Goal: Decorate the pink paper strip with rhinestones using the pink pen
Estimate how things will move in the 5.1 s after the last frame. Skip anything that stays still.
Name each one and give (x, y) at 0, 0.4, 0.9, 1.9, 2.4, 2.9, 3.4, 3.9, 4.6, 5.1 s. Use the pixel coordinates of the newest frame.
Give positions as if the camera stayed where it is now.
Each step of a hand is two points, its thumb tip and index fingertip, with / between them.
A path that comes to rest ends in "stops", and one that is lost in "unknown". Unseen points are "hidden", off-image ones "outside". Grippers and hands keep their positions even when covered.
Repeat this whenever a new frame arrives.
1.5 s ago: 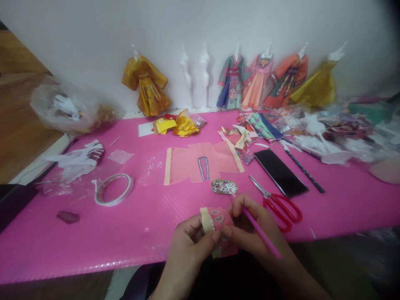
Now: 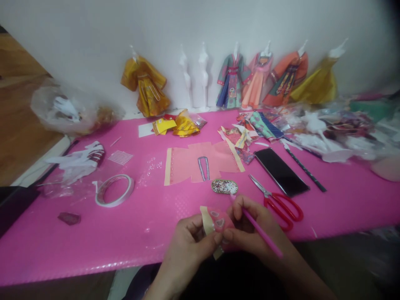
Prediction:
small pink strip with cream edge and rhinestone circles: (216, 226) (215, 226) (216, 225) (214, 222) (216, 222) (219, 229) (211, 223) (199, 207) (199, 195) (202, 186)
pink rhinestone pen: (258, 227) (256, 227) (256, 227) (264, 253) (266, 252) (273, 248) (277, 228) (259, 205) (257, 201) (264, 185)
left hand: (230, 239)/(228, 237) (230, 242)/(227, 242) (231, 236)/(228, 244) (227, 224)/(227, 234) (230, 228)/(228, 235) (228, 229)/(228, 238) (214, 214)/(216, 218) (199, 197)/(202, 200) (196, 186)/(199, 184) (198, 172)/(202, 176)
right hand: (220, 239)/(240, 222) (219, 239)/(239, 223) (219, 241)/(239, 223) (235, 233)/(250, 251) (237, 231)/(255, 246) (236, 228)/(258, 237) (246, 214)/(260, 218) (250, 202)/(254, 204) (248, 199)/(253, 199) (251, 177)/(239, 179)

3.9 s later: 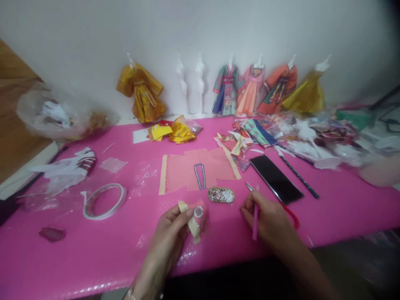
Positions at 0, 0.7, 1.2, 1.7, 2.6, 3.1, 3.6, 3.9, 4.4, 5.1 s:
small pink strip with cream edge and rhinestone circles: (196, 219) (196, 207) (199, 196) (199, 199) (201, 200) (200, 202) (200, 202) (203, 206) (207, 211) (207, 212)
pink rhinestone pen: (256, 214) (254, 210) (261, 194) (247, 182) (242, 186) (241, 186) (248, 187) (253, 198) (250, 208) (248, 210)
left hand: (196, 208)/(198, 211) (193, 197)/(196, 194) (195, 181)/(199, 186) (199, 190)/(200, 193) (199, 190)/(201, 196) (200, 192)/(201, 200) (201, 194)/(204, 199) (204, 198)/(207, 201) (205, 201)/(209, 208) (207, 204)/(212, 211)
right hand: (247, 211)/(251, 214) (245, 208)/(250, 209) (248, 186)/(236, 188) (233, 186)/(231, 189) (231, 189)/(228, 192) (230, 187)/(228, 192) (232, 187)/(231, 194) (232, 196)/(231, 199) (222, 206)/(221, 210) (220, 207)/(221, 210)

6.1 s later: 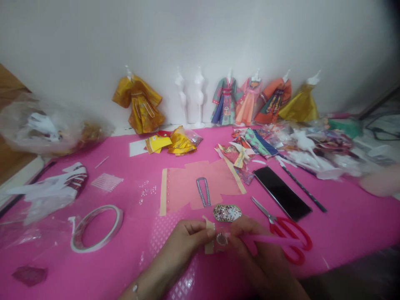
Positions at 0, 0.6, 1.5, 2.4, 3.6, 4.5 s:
small pink strip with cream edge and rhinestone circles: (219, 240) (219, 240) (216, 239) (210, 235) (211, 229) (209, 228)
pink rhinestone pen: (266, 239) (265, 239) (283, 250) (261, 231) (252, 208) (252, 208)
left hand: (219, 231)/(223, 238) (219, 232)/(223, 238) (213, 223)/(219, 228) (209, 214)/(214, 224) (210, 212)/(214, 218) (205, 211)/(211, 217)
right hand: (231, 236)/(231, 241) (231, 236)/(230, 241) (246, 224)/(240, 220) (239, 212)/(234, 211) (240, 208)/(235, 212) (239, 208)/(235, 214)

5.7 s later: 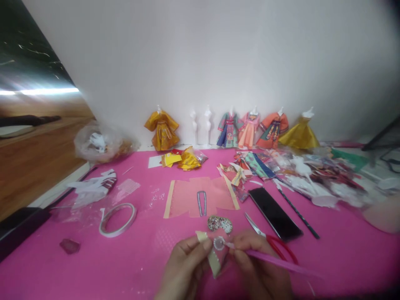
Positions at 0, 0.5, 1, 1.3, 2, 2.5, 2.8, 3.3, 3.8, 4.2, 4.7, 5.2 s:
small pink strip with cream edge and rhinestone circles: (216, 250) (213, 251) (215, 253) (216, 254) (217, 254) (217, 254) (217, 256) (204, 243) (200, 242) stops
pink rhinestone pen: (273, 259) (276, 272) (280, 277) (281, 278) (280, 278) (280, 278) (282, 275) (263, 220) (245, 219) (242, 220) stops
left hand: (216, 239)/(221, 237) (213, 245)/(223, 247) (216, 248)/(227, 246) (217, 248)/(227, 248) (217, 247)/(228, 252) (217, 247)/(229, 253) (216, 245)/(226, 250) (200, 232)/(205, 230) (197, 233)/(201, 231) (199, 233)/(202, 230) (200, 236)/(202, 231) (201, 236)/(202, 231)
right hand: (238, 250)/(235, 254) (233, 255)/(232, 261) (235, 257)/(234, 263) (235, 259)/(233, 263) (236, 259)/(233, 263) (236, 260)/(232, 263) (238, 258)/(235, 262) (243, 218)/(243, 224) (234, 218)/(232, 223) (231, 220)/(228, 223) stops

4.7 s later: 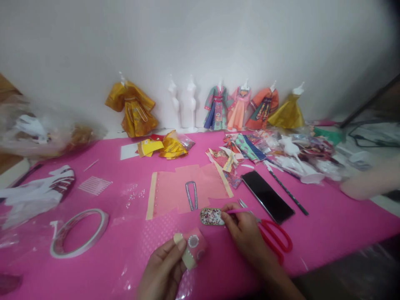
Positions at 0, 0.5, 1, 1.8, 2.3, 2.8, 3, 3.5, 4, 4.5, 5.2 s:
small pink strip with cream edge and rhinestone circles: (193, 247) (193, 248) (192, 247) (194, 251) (206, 270) (207, 277) (207, 277) (208, 277) (208, 280) (214, 285) (214, 285)
pink rhinestone pen: (236, 211) (236, 212) (236, 212) (261, 226) (287, 285) (287, 293) (286, 291) (286, 290) (286, 292) (307, 290) (272, 281)
left hand: (193, 243)/(194, 234) (193, 242)/(195, 233) (192, 241)/(195, 233) (191, 239)/(199, 234) (209, 268)/(216, 256) (208, 272)/(219, 258) (207, 272)/(218, 258) (208, 270)/(220, 255) (208, 272)/(221, 258) (203, 265)/(218, 255) (209, 261)/(214, 266)
right hand: (225, 212)/(221, 216) (224, 213)/(221, 217) (224, 213)/(221, 218) (233, 225)/(231, 230) (237, 275)/(234, 282) (233, 279)/(230, 290) (233, 279)/(230, 290) (233, 278)/(229, 288) (230, 279)/(227, 292) (258, 259)/(244, 253) (221, 271)/(232, 270)

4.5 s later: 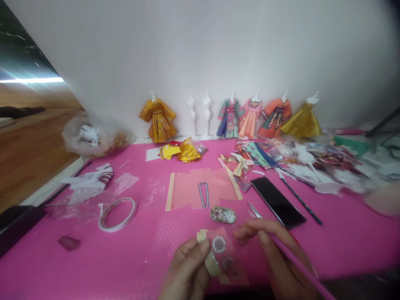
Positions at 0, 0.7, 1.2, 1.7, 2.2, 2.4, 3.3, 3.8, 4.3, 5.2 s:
small pink strip with cream edge and rhinestone circles: (220, 254) (221, 255) (222, 257) (225, 259) (225, 259) (225, 259) (225, 262) (227, 260) (229, 258) (231, 262)
pink rhinestone pen: (294, 260) (268, 257) (267, 258) (275, 254) (277, 259) (277, 259) (275, 257) (278, 261) (280, 260) (278, 254)
left hand: (212, 238)/(225, 234) (217, 238)/(221, 243) (222, 236)/(224, 248) (220, 241)/(230, 243) (225, 246)/(232, 240) (223, 245)/(232, 242) (221, 245)/(230, 248) (229, 246)/(232, 243) (231, 242)/(235, 247) (230, 241)/(238, 243)
right hand: (256, 237)/(245, 232) (226, 245)/(236, 247) (229, 245)/(234, 247) (233, 239)/(241, 241) (229, 247)/(242, 245) (229, 246)/(243, 244) (228, 244)/(243, 244) (230, 246)/(244, 248) (231, 247)/(246, 247) (233, 245)/(247, 242)

